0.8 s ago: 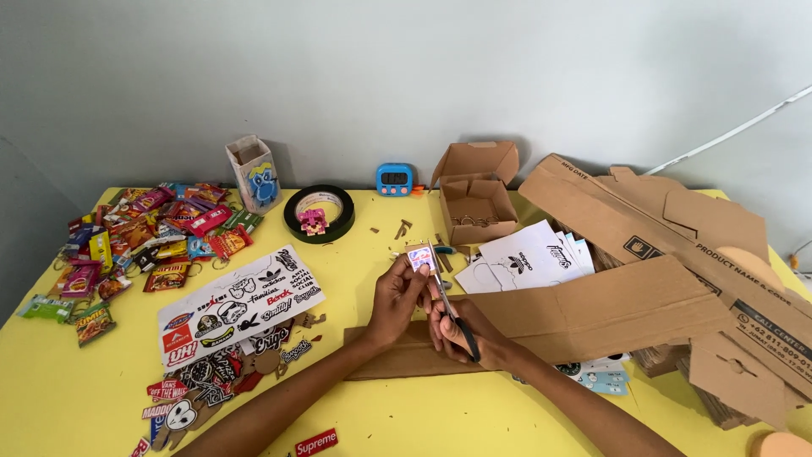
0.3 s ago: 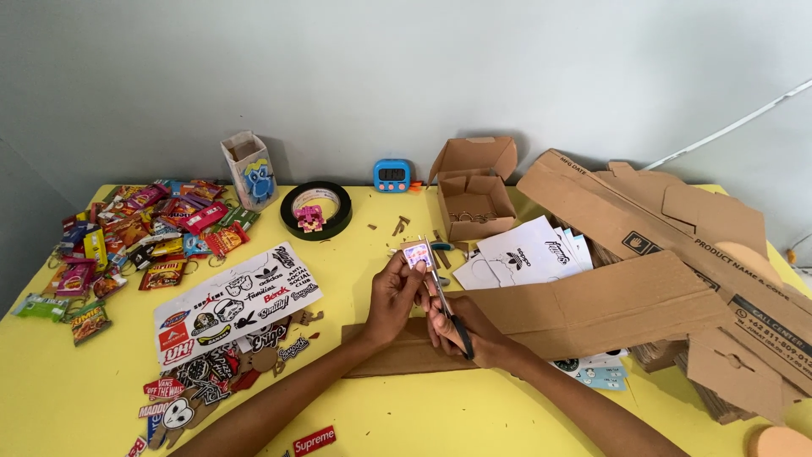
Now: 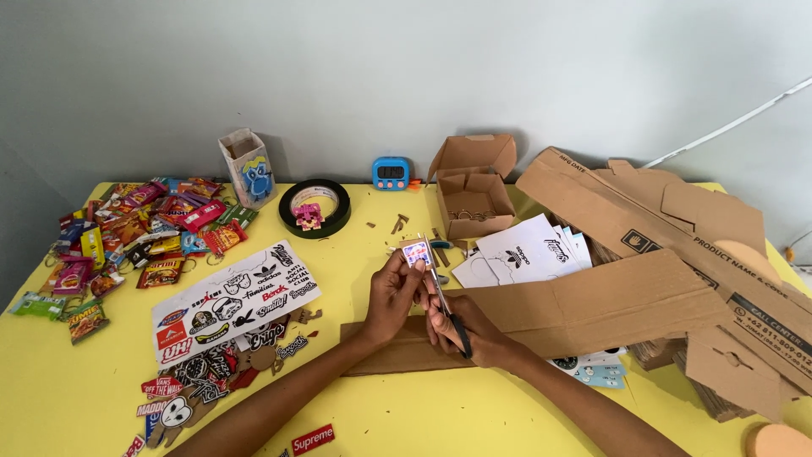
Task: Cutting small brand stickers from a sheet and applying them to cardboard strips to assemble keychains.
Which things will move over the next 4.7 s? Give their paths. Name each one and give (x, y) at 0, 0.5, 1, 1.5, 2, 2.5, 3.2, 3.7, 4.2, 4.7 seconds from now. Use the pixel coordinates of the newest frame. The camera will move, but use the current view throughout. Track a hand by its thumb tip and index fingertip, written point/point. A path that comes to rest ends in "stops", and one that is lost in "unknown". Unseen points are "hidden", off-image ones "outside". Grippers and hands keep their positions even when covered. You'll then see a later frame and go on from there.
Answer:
left hand: (420, 262)/(428, 262) (423, 264)/(429, 263) (424, 265)/(430, 263) (424, 264)/(429, 267) (423, 268)/(431, 269) (426, 267)/(432, 269) (434, 272)/(435, 280) (436, 270)/(434, 282) (429, 265)/(435, 276) (429, 270)/(438, 271)

